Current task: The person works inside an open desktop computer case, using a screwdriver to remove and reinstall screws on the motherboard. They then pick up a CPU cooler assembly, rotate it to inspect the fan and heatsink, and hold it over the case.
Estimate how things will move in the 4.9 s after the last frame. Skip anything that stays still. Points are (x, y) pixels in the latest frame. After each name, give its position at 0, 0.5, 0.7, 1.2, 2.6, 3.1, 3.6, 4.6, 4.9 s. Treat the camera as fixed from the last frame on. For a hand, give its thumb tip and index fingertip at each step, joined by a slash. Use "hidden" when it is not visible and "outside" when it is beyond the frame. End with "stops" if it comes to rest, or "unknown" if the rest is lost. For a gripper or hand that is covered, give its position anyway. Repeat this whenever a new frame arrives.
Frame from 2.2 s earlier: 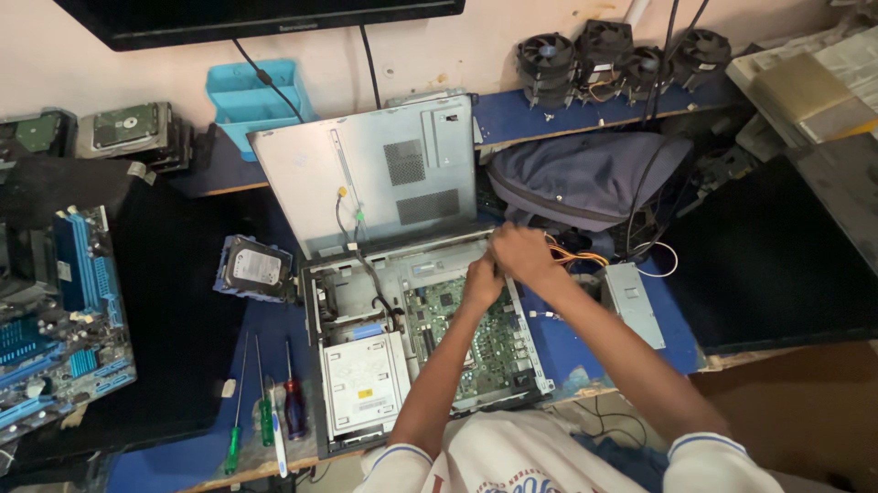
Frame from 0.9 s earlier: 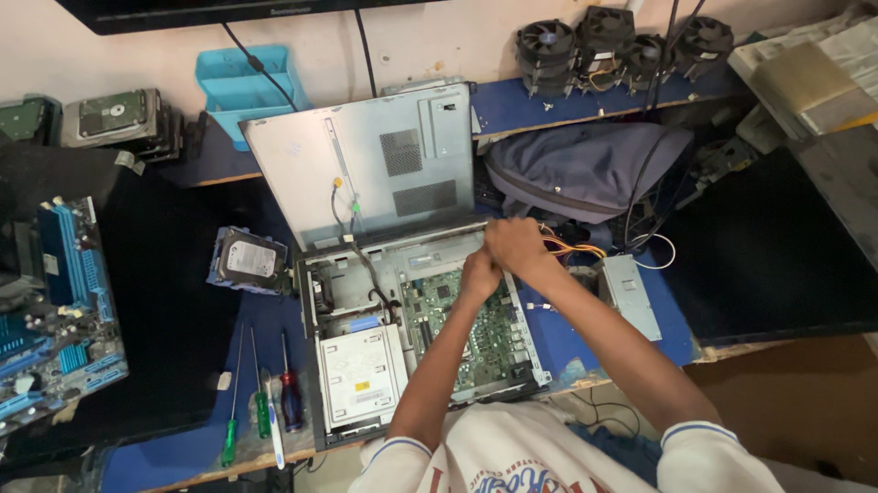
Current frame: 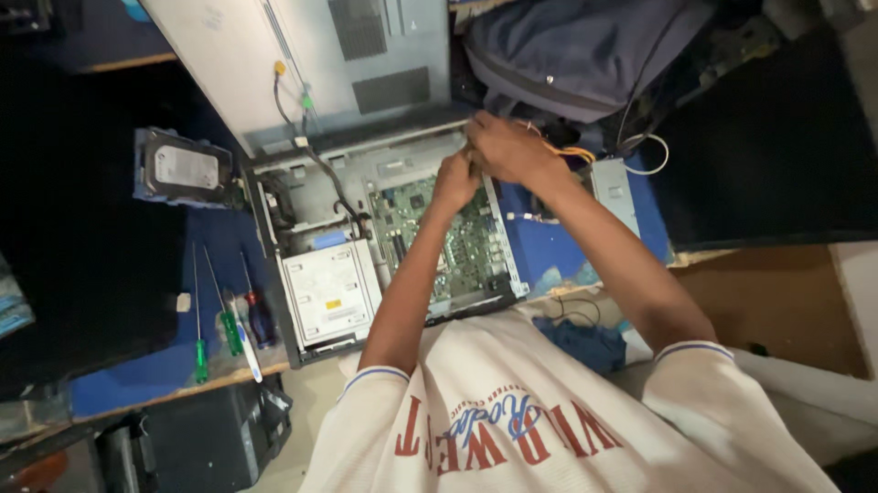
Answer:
large green-handled screwdriver: hidden (477, 156) (474, 154) (444, 158) hidden (342, 286) (344, 294) stops
left hand: (481, 157)/(481, 143) (460, 164)/(463, 150) (430, 180)/(431, 171) (412, 237)/(426, 227) (325, 234)/(345, 244) (338, 279)/(352, 286) (342, 285)/(357, 291) (349, 290)/(362, 295) (348, 289)/(363, 295)
right hand: (475, 155)/(477, 141) (498, 155)/(480, 138) (485, 148)/(480, 136) (468, 188)/(474, 176) unknown

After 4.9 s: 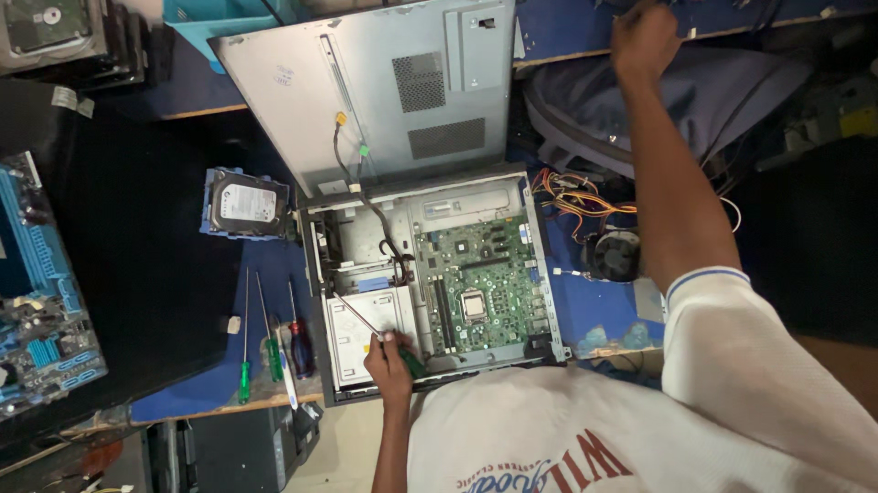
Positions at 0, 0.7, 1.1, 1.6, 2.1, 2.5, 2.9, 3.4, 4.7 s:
large green-handled screwdriver: (387, 342) (419, 365) (402, 422) (410, 419) (508, 347) (515, 341) (517, 348) (528, 335) (494, 360)
small metal screw: hidden hidden hidden hidden (416, 353) (422, 344) (428, 349) (443, 342) hidden
left hand: (388, 332)/(401, 339) (449, 361)/(444, 352) (427, 404)/(424, 400) (381, 400)/(375, 395) (416, 354)/(413, 346) (428, 349)/(424, 340) (429, 354)/(426, 345) (425, 340)/(420, 318) (408, 348)/(403, 328)
right hand: outside (452, 355)/(449, 353) (452, 406)/(443, 405) (453, 426)/(450, 413) (558, 342)/(566, 330) (569, 337)/(580, 329) (568, 343)/(578, 336) (565, 332)/(582, 319) (498, 367)/(503, 355)

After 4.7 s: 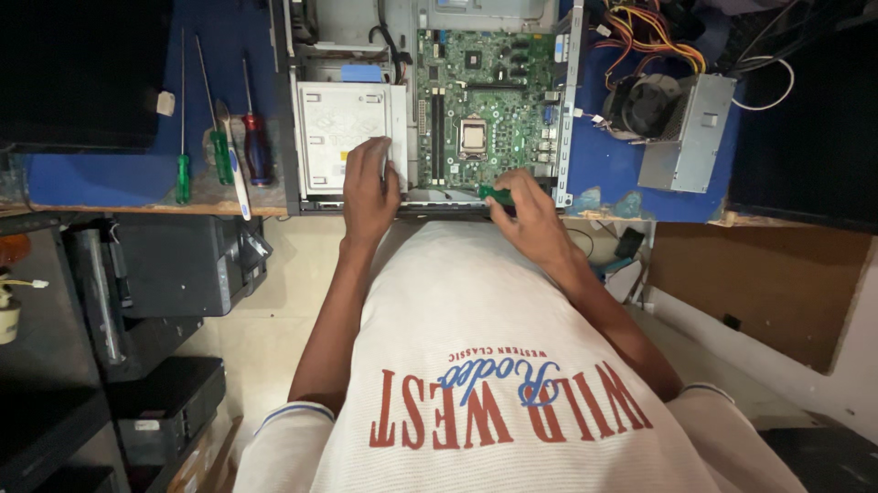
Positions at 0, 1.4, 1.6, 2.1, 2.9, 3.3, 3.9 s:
left hand: (387, 166)/(385, 140) (444, 198)/(448, 180) (444, 193)/(446, 178) (442, 194)/(448, 168) (450, 196)/(456, 177) (446, 199)/(455, 169) (453, 203)/(460, 178)
right hand: (489, 202)/(499, 188) (455, 216)/(447, 183) (475, 214)/(446, 183) (445, 197)/(462, 180) (462, 214)/(456, 194) (451, 210)/(462, 183) (461, 216)/(451, 188)

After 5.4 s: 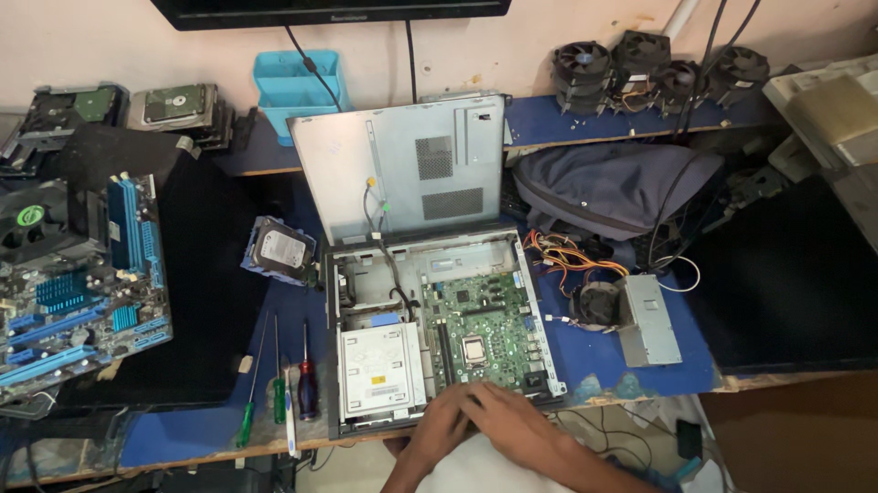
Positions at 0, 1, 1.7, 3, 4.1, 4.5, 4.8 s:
right hand: (485, 420)/(467, 401) (484, 419)/(469, 403) (466, 413)/(478, 397) (482, 416)/(469, 400) (471, 409)/(478, 366) outside/(840, 395) outside

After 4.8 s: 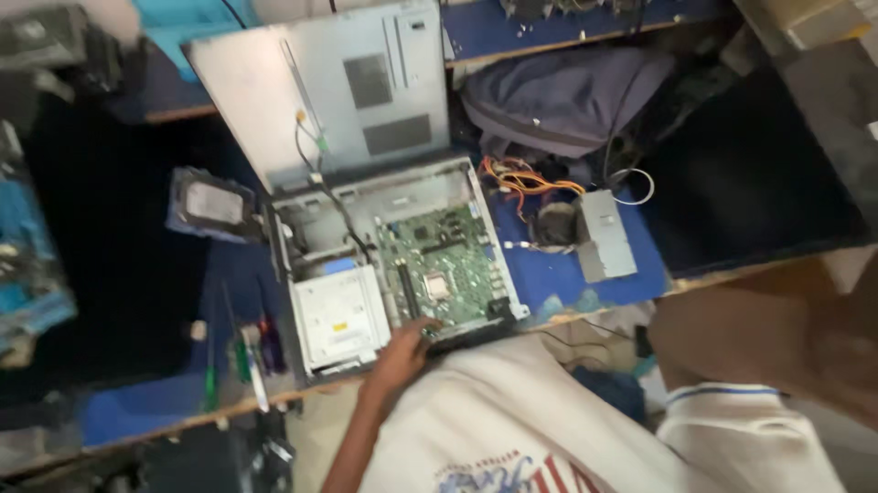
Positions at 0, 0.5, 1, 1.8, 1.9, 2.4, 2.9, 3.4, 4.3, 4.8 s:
large green-handled screwdriver: (431, 330) (426, 326) (420, 322) (378, 315) (354, 315) (250, 341) hidden hidden hidden hidden
CPU cooler with black fan and heatsink: (556, 225) (556, 225) (556, 225) (556, 225) (556, 225) (556, 225) (556, 225) (556, 225) (548, 217) (537, 230)
left hand: (427, 347)/(438, 328) (405, 256)/(413, 240) (425, 333)/(429, 318) (395, 313)/(397, 305) (374, 310)/(378, 306) (270, 353)/(281, 353) (278, 353)/(280, 337) (271, 347)/(274, 337) (281, 344)/(281, 336) (280, 344)/(281, 338)
right hand: outside outside (727, 325)/(734, 225) (732, 262)/(733, 188) (717, 258)/(716, 191) (533, 228)/(535, 211) (521, 302)/(523, 294) (544, 276)/(542, 273) (552, 221)/(561, 222) (555, 270)/(571, 273)

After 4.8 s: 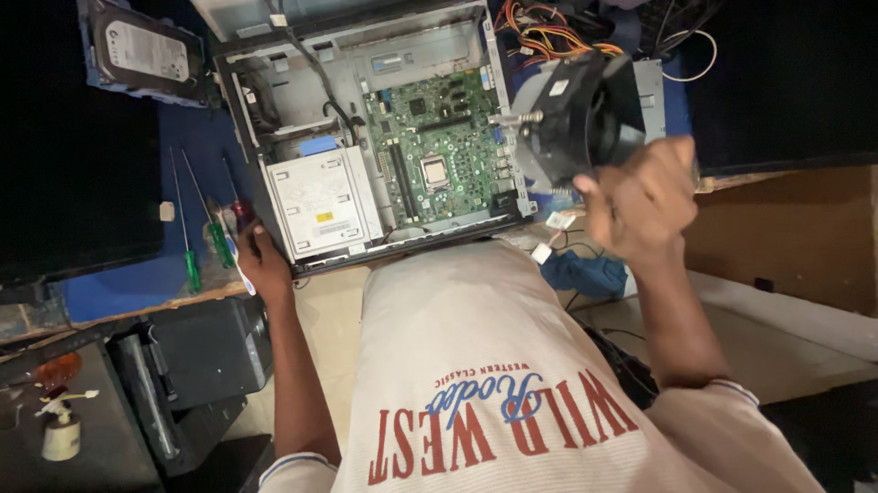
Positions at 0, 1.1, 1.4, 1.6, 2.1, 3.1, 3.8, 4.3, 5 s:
CPU cooler with black fan and heatsink: (573, 120) (541, 178) (509, 203) (505, 208) (469, 167) (444, 284) (477, 231) (484, 241) (485, 248)
left hand: (259, 228)/(259, 221) (455, 241)/(389, 113) (481, 254)/(459, 123) (488, 230)/(450, 122) (417, 178)/(427, 149) (383, 236)/(502, 178) (480, 248)/(459, 145) (485, 257)/(460, 149) (487, 260)/(462, 150)
right hand: (581, 171)/(601, 177) (550, 226)/(574, 223) (546, 238)/(576, 237) (552, 224)/(577, 222) (616, 197)/(606, 183) (586, 191)/(583, 196) (535, 270)/(572, 121) (542, 271)/(580, 126) (544, 275)/(582, 129)

